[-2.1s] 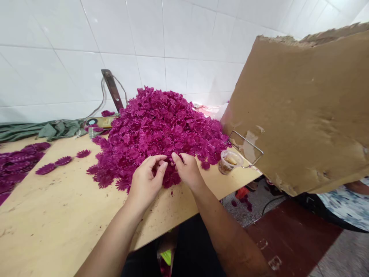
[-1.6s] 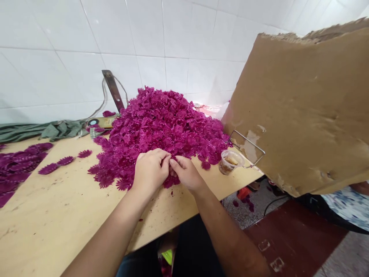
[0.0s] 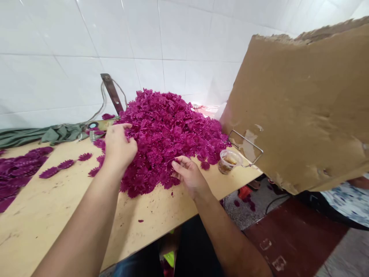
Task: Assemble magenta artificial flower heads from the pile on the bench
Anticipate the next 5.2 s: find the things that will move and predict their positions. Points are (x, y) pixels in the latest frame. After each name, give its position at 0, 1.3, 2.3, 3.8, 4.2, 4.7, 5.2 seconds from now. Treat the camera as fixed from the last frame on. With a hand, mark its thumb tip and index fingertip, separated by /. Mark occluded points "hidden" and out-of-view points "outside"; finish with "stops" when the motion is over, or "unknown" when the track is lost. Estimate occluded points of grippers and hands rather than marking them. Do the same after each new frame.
small bunch of magenta flower petals: (175, 165) (175, 164) (170, 167) (175, 160) (172, 160) (171, 158) (168, 159)
right hand: (169, 166)/(173, 166) (170, 166)/(174, 165) (172, 164)/(176, 175) (170, 160)/(175, 160) (171, 153)/(176, 165) (172, 157)/(173, 159) (169, 158)/(170, 157)

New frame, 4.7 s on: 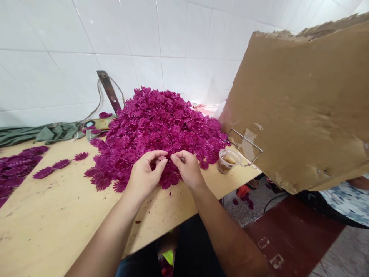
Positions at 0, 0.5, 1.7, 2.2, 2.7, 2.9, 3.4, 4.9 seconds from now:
flat stack of magenta flower petals: (61, 164) (61, 164) (61, 164) (61, 164) (61, 164) (61, 164) (61, 164) (31, 175)
small bunch of magenta flower petals: (169, 157) (166, 159) (169, 162) (172, 160) (165, 162) (170, 178) (167, 161) hidden
left hand: (168, 160)/(168, 156) (169, 160)/(166, 161) (137, 143)/(140, 146) (155, 153)/(157, 151) (156, 154)/(157, 159) (122, 140)/(123, 142) (160, 159)/(161, 157) (68, 154)/(73, 151)
right hand: (171, 156)/(172, 159) (167, 157)/(168, 157) (167, 162)/(172, 168) (168, 158)/(172, 164) (164, 163)/(171, 172) (166, 171)/(173, 178) (166, 159)/(171, 169) (183, 150)/(179, 149)

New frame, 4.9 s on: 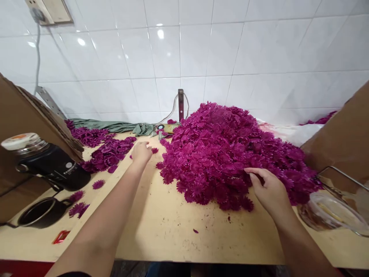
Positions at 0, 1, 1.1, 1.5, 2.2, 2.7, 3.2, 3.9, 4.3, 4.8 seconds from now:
flat stack of magenta flower petals: (133, 156) (208, 176) (217, 181) (237, 188) (251, 184) (237, 185) (222, 186) (215, 181) stops
left hand: (151, 148)/(154, 146) (204, 171)/(204, 176) (211, 174)/(210, 176) (225, 177)/(217, 176) (246, 185)/(240, 180) (233, 183)/(230, 182) (223, 183)/(215, 181) (216, 171)/(208, 184) (205, 166)/(214, 182) (203, 170)/(215, 182)
right hand: (251, 174)/(243, 171) (204, 175)/(205, 174) (209, 179)/(206, 174) (221, 184)/(218, 179) (239, 168)/(237, 182) (227, 182)/(222, 177) (246, 154)/(246, 145) (206, 180)/(202, 171) (209, 184)/(205, 178) (205, 179)/(202, 179)

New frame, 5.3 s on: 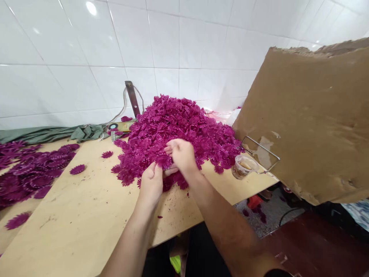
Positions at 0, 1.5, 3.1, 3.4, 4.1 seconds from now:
flat stack of magenta flower petals: (164, 162) (156, 166) hidden hidden hidden
left hand: (167, 160)/(168, 164) (151, 153)/(165, 152) unknown
right hand: (173, 143)/(167, 147) (157, 169)/(149, 157) unknown

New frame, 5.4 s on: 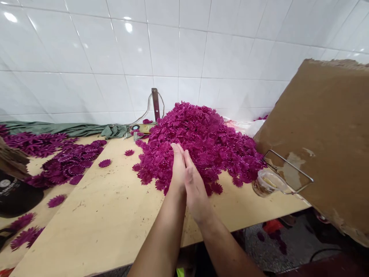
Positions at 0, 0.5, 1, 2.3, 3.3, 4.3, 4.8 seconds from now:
flat stack of magenta flower petals: hidden hidden hidden (185, 167) (197, 169) (194, 167) (192, 161)
right hand: (189, 157)/(183, 143) (197, 153)/(186, 145) (205, 137)/(189, 142) (184, 169)/(184, 167) (190, 165)/(194, 172) (189, 168)/(189, 169) (194, 157)/(197, 167)

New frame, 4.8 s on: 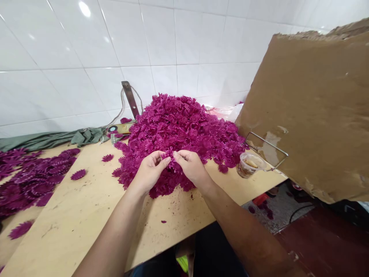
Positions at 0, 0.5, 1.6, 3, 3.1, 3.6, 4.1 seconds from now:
flat stack of magenta flower petals: (172, 157) (181, 153) (179, 156) (169, 147) (170, 147) hidden hidden
left hand: (176, 157)/(170, 158) (161, 152)/(158, 152) (158, 148)/(157, 148) (172, 145)/(161, 146) (170, 144)/(161, 146) (168, 153)/(162, 149) (159, 145)/(153, 158)
right hand: (173, 152)/(179, 163) (174, 154)/(176, 151) (173, 154)/(173, 155) (165, 150)/(165, 149) (164, 149)/(166, 154) (183, 130)/(183, 136) (156, 154)/(157, 148)

